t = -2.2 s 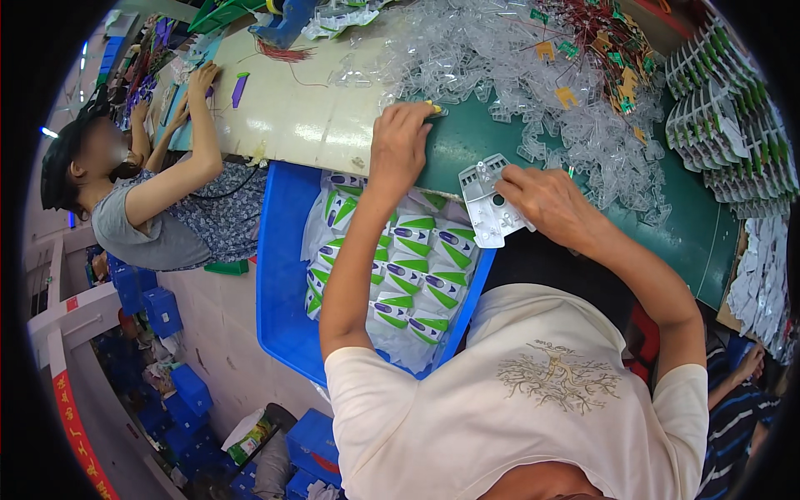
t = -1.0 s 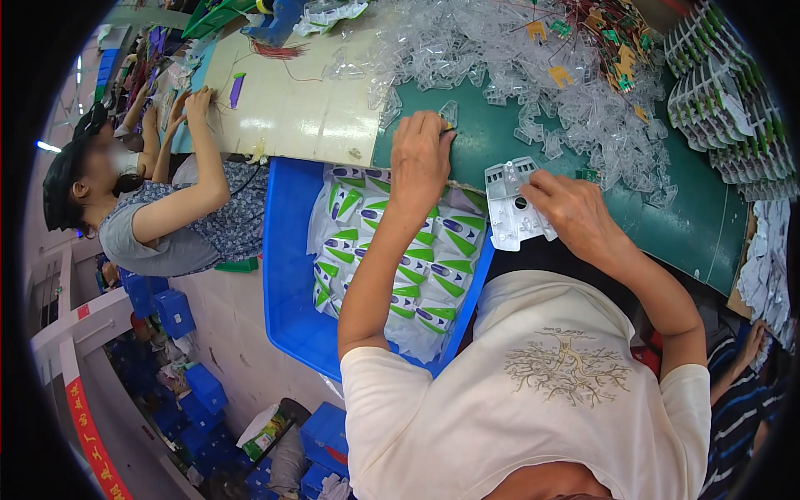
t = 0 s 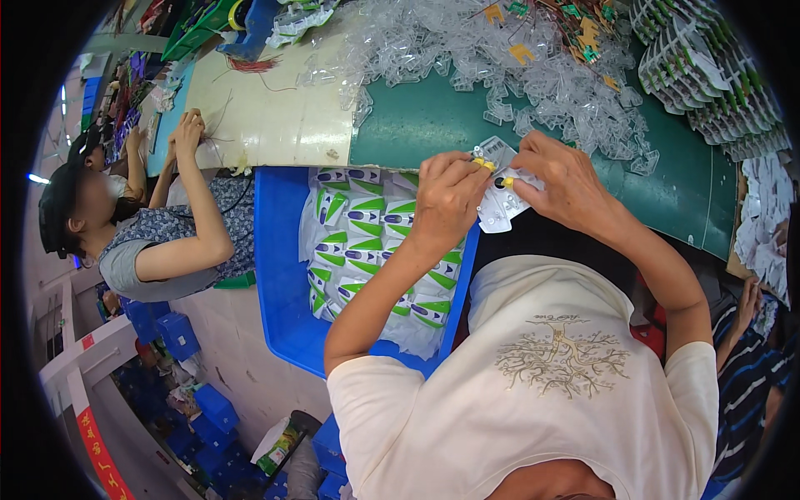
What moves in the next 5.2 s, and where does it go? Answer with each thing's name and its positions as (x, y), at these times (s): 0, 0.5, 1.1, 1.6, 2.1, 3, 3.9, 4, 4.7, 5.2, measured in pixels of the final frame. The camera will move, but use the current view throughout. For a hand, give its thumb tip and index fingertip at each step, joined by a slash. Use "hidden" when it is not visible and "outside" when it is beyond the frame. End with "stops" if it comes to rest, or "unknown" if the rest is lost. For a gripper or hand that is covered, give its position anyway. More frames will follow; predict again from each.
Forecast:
white and green plastic toy shell: (500, 187) (504, 186) (508, 185) (504, 186) (581, 145) (715, 56) stops
small circuit board with red wires: hidden hidden (496, 199) (500, 206) (564, 172) hidden hidden hidden hidden hidden
small circuit board with red wires: hidden hidden hidden hidden hidden (504, 63) (500, 54) (503, 53) (641, 205) (621, 174)
left hand: (487, 184)/(489, 171) (486, 183)/(500, 136) (487, 184)/(493, 134) (485, 183)/(490, 133) (495, 157)/(493, 132) (572, 181)/(575, 166) (579, 177)/(584, 164) (578, 177)/(583, 164) (576, 128)/(571, 97) (597, 148)/(594, 135)
right hand: (523, 179)/(524, 165) (527, 186)/(528, 171) (529, 212)/(521, 201) (543, 197)/(537, 179) (618, 169)/(625, 158) (665, 66)/(669, 52) (526, 33)/(520, 23) (526, 31)/(522, 23) (677, 116)/(666, 163) (624, 155)/(616, 138)

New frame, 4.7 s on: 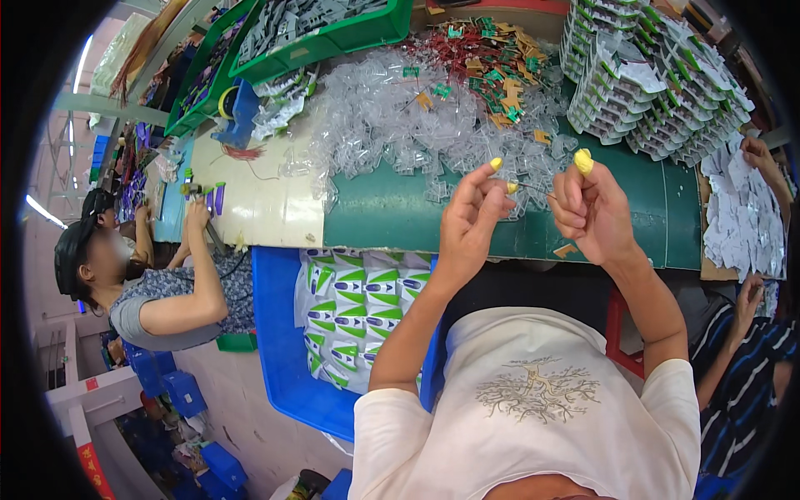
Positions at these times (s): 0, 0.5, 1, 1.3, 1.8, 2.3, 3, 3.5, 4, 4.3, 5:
white and green plastic toy shell: (272, 121) (272, 121) (272, 121) (272, 121) (280, 119) (462, 248) (458, 257) (467, 261) stops
small circuit board with red wires: (564, 250) (550, 224) (536, 226) (501, 212) (529, 240) (518, 236) hidden hidden hidden hidden hidden
small clear plastic piece: hidden hidden hidden hidden hidden hidden (435, 208) (436, 210) (455, 240) (460, 236) (462, 232)
left hand: (497, 195)/(493, 166) (518, 208)/(513, 197) (516, 216)/(510, 205) (478, 199)/(481, 181) (278, 133)/(280, 130) (451, 279)/(456, 270) (434, 256)/(440, 241) (417, 237)/(425, 218) (445, 273)/(453, 253) (456, 264)/(462, 251) (464, 262)/(475, 232)
right hand: (586, 156)/(581, 205) (545, 208)/(534, 194) (532, 220)/(526, 212) (509, 209)/(504, 204) (527, 215)/(519, 209) (510, 238)/(505, 229) (486, 257)/(476, 248) (496, 261)/(483, 252) (492, 257)/(482, 252) (490, 254)/(484, 247) (498, 273)/(497, 251)

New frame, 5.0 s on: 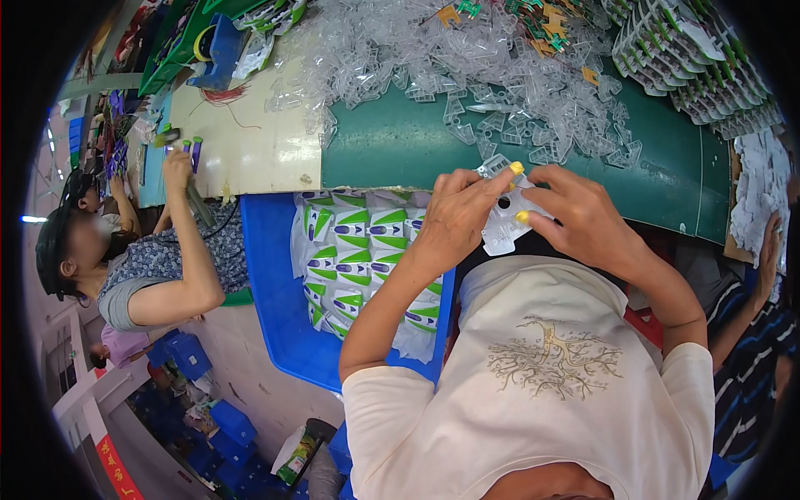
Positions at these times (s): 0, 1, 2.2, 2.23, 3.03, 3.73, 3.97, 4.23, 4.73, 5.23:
white and green plastic toy shell: (506, 207) (512, 205) (693, 11) (689, 10) (698, 18) stops
small circuit board with red wires: hidden (495, 222) (674, 4) (671, 3) (689, 3) (689, 3) (689, 3) (689, 3) (689, 3) hidden
small circuit board with red wires: hidden hidden hidden hidden (467, 14) (617, 116) (628, 142) (641, 160) (632, 163) (567, 150)
left hand: (489, 203)/(507, 169) (482, 202)/(504, 159) (502, 183)/(505, 165) (503, 183)/(505, 164) (528, 154)/(522, 129) (475, 122)/(476, 96) (486, 123)/(495, 100) (517, 137)/(519, 119) (522, 146)/(522, 128) (528, 151)/(527, 134)
right hand: (534, 219)/(533, 193) (518, 246)/(507, 235) unknown

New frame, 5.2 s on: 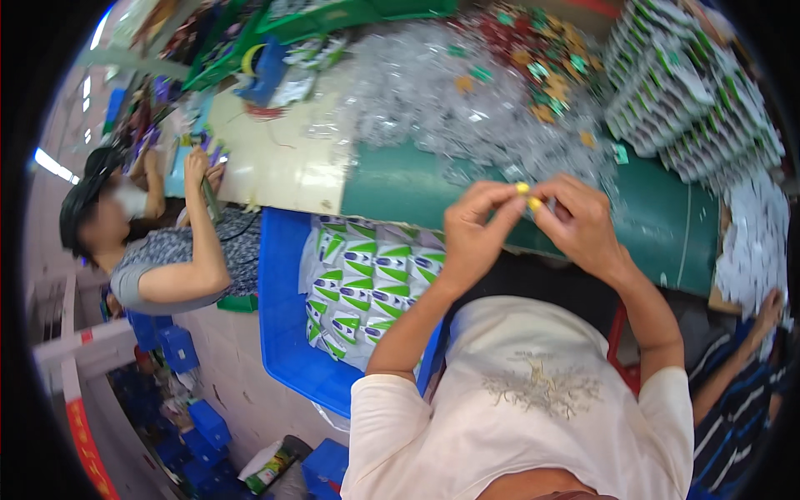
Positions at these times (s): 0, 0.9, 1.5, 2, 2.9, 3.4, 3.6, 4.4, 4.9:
white and green plastic toy shell: (294, 85) (294, 89) (432, 213) (470, 232) (484, 237) (488, 237) (487, 236) (493, 239) (499, 238)
small circuit board with red wires: (554, 207) hidden hidden (554, 232) hidden hidden hidden (488, 259) (487, 259)
left hand: (521, 206)/(521, 192) (313, 105)/(311, 85) (433, 246)/(437, 234) (478, 270)/(476, 254) (460, 239)/(470, 218) (481, 238)/(486, 222) (483, 239)/(483, 218) (484, 238)/(498, 203) (471, 234)/(488, 211)
right hand: (542, 211)/(541, 202) (604, 196)/(605, 197) (544, 220)/(543, 216) (493, 244)/(490, 234) (514, 237)/(503, 228) (508, 229)/(505, 219) (511, 233)/(514, 222) (519, 271)/(507, 258) (533, 251)/(534, 236)

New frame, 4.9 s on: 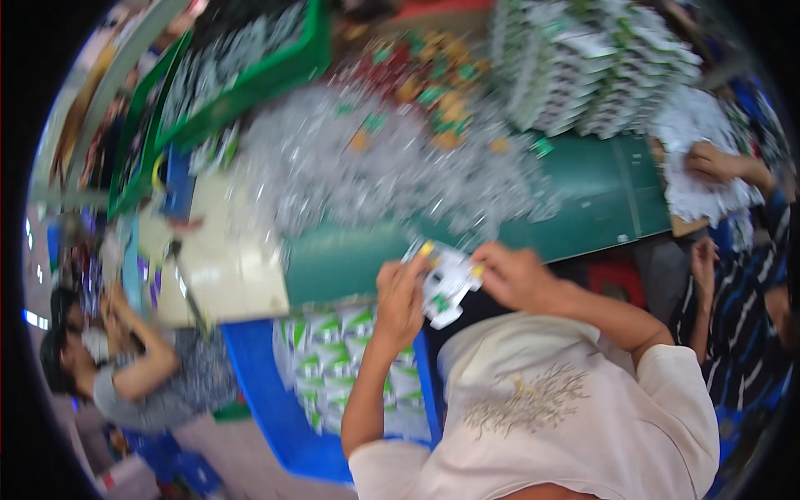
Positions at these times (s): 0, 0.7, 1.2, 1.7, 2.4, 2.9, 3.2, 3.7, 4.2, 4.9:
white and green plastic toy shell: (444, 280) (613, 25) (598, 11) (595, 20) stops
small circuit board with red wires: hidden hidden hidden hidden hidden (453, 137) (453, 131) (518, 210) (531, 223) (488, 223)
left hand: (417, 283)/(423, 254) (510, 109)/(497, 78) (541, 24)/(517, 9) (540, 28)/(515, 11) (540, 246)/(543, 235) (620, 464)/(658, 383) outside (421, 234)/(402, 203) (451, 225)/(445, 213) (454, 230)/(443, 214)
right hand: (483, 274)/(478, 260) (640, 53)/(639, 46) (624, 42)/(626, 35) (633, 61)/(631, 50) (561, 155)/(553, 142) (483, 149)/(473, 139) (487, 143)/(473, 137) (506, 209)/(492, 208) (513, 225)/(498, 216) (471, 229)/(461, 224)

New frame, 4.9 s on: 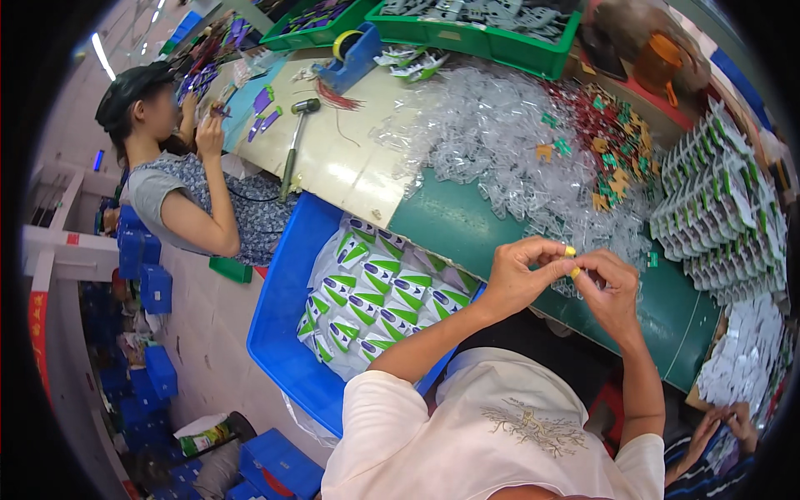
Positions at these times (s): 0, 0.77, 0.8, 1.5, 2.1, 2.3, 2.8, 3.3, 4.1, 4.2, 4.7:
white and green plastic toy shell: hidden (402, 60) (401, 60) (410, 94) (487, 192) (524, 289) (519, 294) (523, 297) (523, 290) (524, 289) (532, 292)
bunch of white and green toy shells: (412, 61) (426, 65) (426, 64) (376, 105) (394, 125) stops
small circuit board with red wires: (592, 278) hidden hidden hidden hidden hidden (587, 306) (588, 303) (589, 298) (590, 297) hidden
left hand: (567, 265)/(566, 248) (416, 89)/(404, 53) (415, 88)/(403, 52) (402, 128)/(397, 111) (465, 223)/(458, 213) (495, 314)/(499, 305) (505, 327)/(513, 313) (530, 244)/(521, 226) (485, 245)/(497, 224) (490, 250)/(502, 227) (490, 250)/(502, 231)
right hand: (578, 273)/(575, 264) (586, 265)/(588, 265) (585, 265)/(587, 265) (585, 265)/(586, 262) (624, 264)/(623, 261) (611, 287)/(611, 277) (535, 308)/(538, 306) (542, 295)/(542, 284) (539, 294)/(537, 287) (541, 296)/(538, 288) (553, 284)/(551, 279)

